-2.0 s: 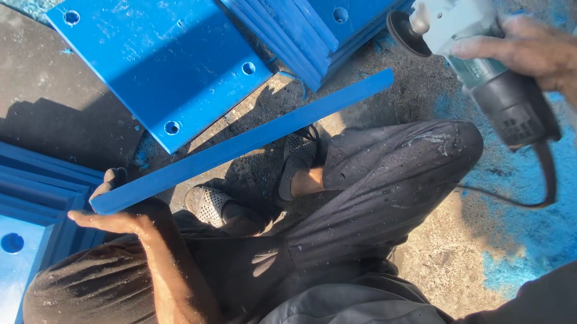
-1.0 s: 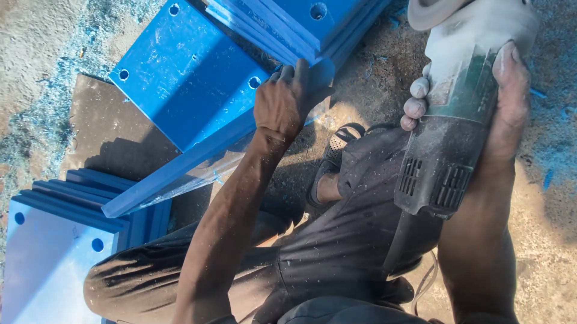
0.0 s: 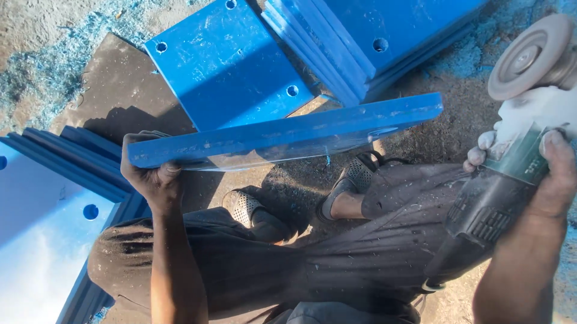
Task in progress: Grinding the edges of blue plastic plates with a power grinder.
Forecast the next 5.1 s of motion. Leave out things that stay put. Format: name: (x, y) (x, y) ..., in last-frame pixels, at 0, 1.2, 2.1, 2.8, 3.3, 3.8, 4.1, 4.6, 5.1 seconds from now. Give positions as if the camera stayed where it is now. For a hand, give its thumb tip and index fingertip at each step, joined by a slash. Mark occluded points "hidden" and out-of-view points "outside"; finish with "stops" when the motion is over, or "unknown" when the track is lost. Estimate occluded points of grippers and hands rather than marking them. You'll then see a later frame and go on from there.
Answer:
grey and green angle grinder: (518, 144) (492, 91) (394, 84) (189, 122) (373, 72) (532, 80) (516, 101) (472, 123) (470, 139)
blue square plastic plate with corner holes: (284, 137) (264, 131) (237, 139) (231, 166) (226, 147) (257, 135) (256, 135) (260, 132) (269, 128)
left hand: (178, 167)/(161, 147) (192, 162)/(172, 147) (190, 161)/(172, 148) (194, 167)/(161, 136) (182, 173)/(160, 142) (186, 166)/(174, 157) (179, 173)/(149, 157) (160, 163)/(112, 152) (227, 142)/(194, 122)
right hand: (549, 158)/(508, 136) (466, 125)/(501, 66) (387, 131)/(393, 64) (207, 163)/(203, 83) (386, 116)/(387, 62) (519, 119)/(524, 90) (520, 96)/(498, 92) (497, 112)/(459, 118) (493, 136)/(458, 126)

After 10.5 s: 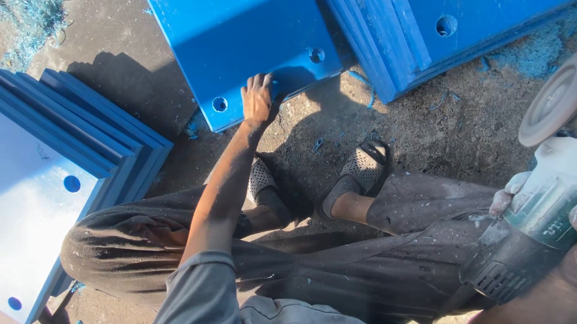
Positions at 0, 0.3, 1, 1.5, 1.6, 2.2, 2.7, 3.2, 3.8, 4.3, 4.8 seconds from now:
grey and green angle grinder: hidden (556, 230) (558, 208) outside outside outside outside outside (569, 214) (493, 156) (317, 215)
blue square plastic plate with corner holes: (242, 36) (231, 29) stops
blue square plastic plate with corner holes: (478, 18) (478, 18) (465, 12) (462, 24) (455, 28) (421, 69) (371, 95) (381, 133) (375, 178) (336, 179) (298, 194)
left hand: (277, 96)/(269, 71) (319, 68)/(314, 56) (425, 43)/(363, 37) (406, 59)/(375, 52) (397, 77)/(367, 67) (324, 99)/(316, 76) (252, 107)/(246, 75) (261, 129)/(261, 81) (270, 176)/(263, 145) (287, 199)/(271, 179) (277, 209)/(262, 190)

